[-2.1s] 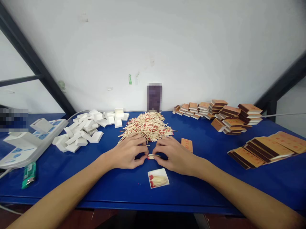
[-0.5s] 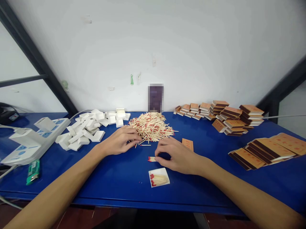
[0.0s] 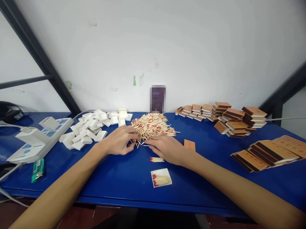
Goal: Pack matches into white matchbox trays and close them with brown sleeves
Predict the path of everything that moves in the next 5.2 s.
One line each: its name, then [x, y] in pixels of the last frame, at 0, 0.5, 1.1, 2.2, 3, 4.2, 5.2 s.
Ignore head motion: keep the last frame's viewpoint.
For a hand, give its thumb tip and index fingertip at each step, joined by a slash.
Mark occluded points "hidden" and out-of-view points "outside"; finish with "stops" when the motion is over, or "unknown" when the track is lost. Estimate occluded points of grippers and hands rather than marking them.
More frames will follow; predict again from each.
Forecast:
few loose red-tipped matches: hidden hidden [155, 147] [156, 150] [158, 150] [162, 152] [162, 152]
left hand: [134, 143]/[139, 143] [138, 145]/[140, 146] [149, 146]/[150, 147] [150, 149]/[154, 151] [148, 151]/[153, 150] [152, 151]/[156, 149] [155, 149]/[157, 151]
right hand: [151, 146]/[146, 145] [151, 147]/[150, 148] [162, 148]/[158, 146] [160, 150]/[155, 151] [165, 147]/[162, 148] [172, 143]/[168, 146] [164, 143]/[157, 142]

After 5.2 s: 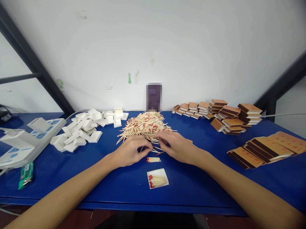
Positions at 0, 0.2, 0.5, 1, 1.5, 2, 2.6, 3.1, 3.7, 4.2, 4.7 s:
small bundle of red-tipped matches: [153, 160] [153, 160] [153, 160] [153, 160] [153, 160] [153, 160] [153, 160] [153, 158] [154, 155] [152, 154] [151, 153]
left hand: [151, 149]/[153, 151] [153, 148]/[154, 150] [154, 149]/[156, 148] [147, 145]/[149, 146] [147, 148]/[142, 153] [151, 165]/[148, 155] [150, 163]/[150, 158] [146, 164]/[148, 155] [149, 158]/[147, 157] [150, 156]/[148, 153] [148, 152]/[147, 153]
right hand: [161, 142]/[153, 141] [161, 143]/[157, 146] [165, 144]/[162, 148] [169, 153]/[170, 157] [160, 151]/[164, 151] [158, 151]/[165, 148] [159, 152]/[162, 154] [158, 160]/[161, 157] [156, 156]/[154, 157] [155, 154]/[154, 155] [154, 153]/[154, 155]

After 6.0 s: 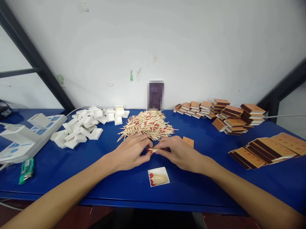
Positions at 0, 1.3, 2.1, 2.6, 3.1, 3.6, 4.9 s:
white matchbox tray: [159, 177] [156, 170] [154, 170] [155, 172] stops
small bundle of red-tipped matches: [154, 150] [155, 170] [154, 168] [155, 171] hidden hidden hidden
small bundle of red-tipped matches: hidden hidden hidden hidden hidden [142, 144] [150, 144]
left hand: [151, 151]/[150, 150] [153, 185]/[144, 166] [155, 177]/[145, 166] [149, 179]/[147, 165] [150, 167]/[145, 155] [136, 141]/[137, 139] [144, 142]/[145, 143]
right hand: [155, 150]/[152, 154] [160, 169]/[162, 175] [160, 171]/[159, 176] [161, 168]/[160, 172] [159, 178]/[156, 170] [156, 154]/[154, 152] [156, 141]/[157, 146]

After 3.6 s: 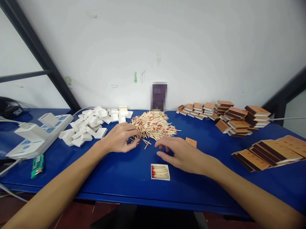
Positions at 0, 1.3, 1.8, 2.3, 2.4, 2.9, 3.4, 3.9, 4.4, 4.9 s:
small bundle of red-tipped matches: [146, 143] [154, 144] [151, 150] [154, 150] [154, 149] [154, 150] [153, 151] [153, 151] [152, 152] [154, 149]
left hand: [140, 140]/[141, 138] [148, 142]/[149, 143] [146, 140]/[153, 139] [149, 144]/[151, 144] [151, 146]/[153, 146] [158, 158]/[160, 149] [137, 137]/[137, 137] [130, 144]/[134, 145] [130, 143]/[135, 146] [140, 151]/[142, 152]
right hand: [160, 153]/[158, 152] [160, 141]/[161, 146] [155, 149]/[154, 153] [157, 151]/[153, 154] [158, 149]/[153, 152] [160, 143]/[155, 146] [158, 150]/[153, 150] [156, 147]/[152, 149] [152, 151]/[149, 154] [157, 150]/[153, 152]

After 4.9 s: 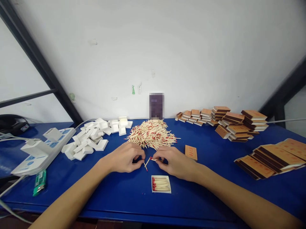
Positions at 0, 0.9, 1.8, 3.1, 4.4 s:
small bundle of red-tipped matches: [154, 160] [158, 160] [158, 160] [159, 162] [159, 165]
left hand: [140, 162]/[142, 164] [151, 172]/[149, 165] [151, 162]/[154, 161] [150, 162]/[151, 160] [135, 153]/[138, 151]
right hand: [157, 161]/[153, 163] [160, 158]/[153, 160] [163, 159]/[157, 157] [168, 163]/[158, 161] [163, 165]/[156, 163]

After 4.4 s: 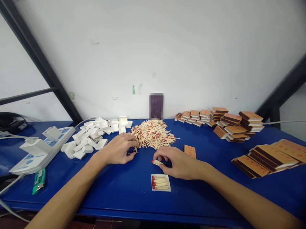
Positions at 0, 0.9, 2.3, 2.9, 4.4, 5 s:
left hand: [134, 152]/[138, 150] [142, 144]/[147, 143] [148, 151]/[156, 149] [148, 150]/[152, 149] [154, 148]/[154, 149] [152, 151]/[155, 148]
right hand: [162, 164]/[156, 162] [160, 146]/[160, 149] [161, 155]/[162, 158] [163, 151]/[164, 153] [159, 152]/[157, 154] [159, 146]/[156, 147]

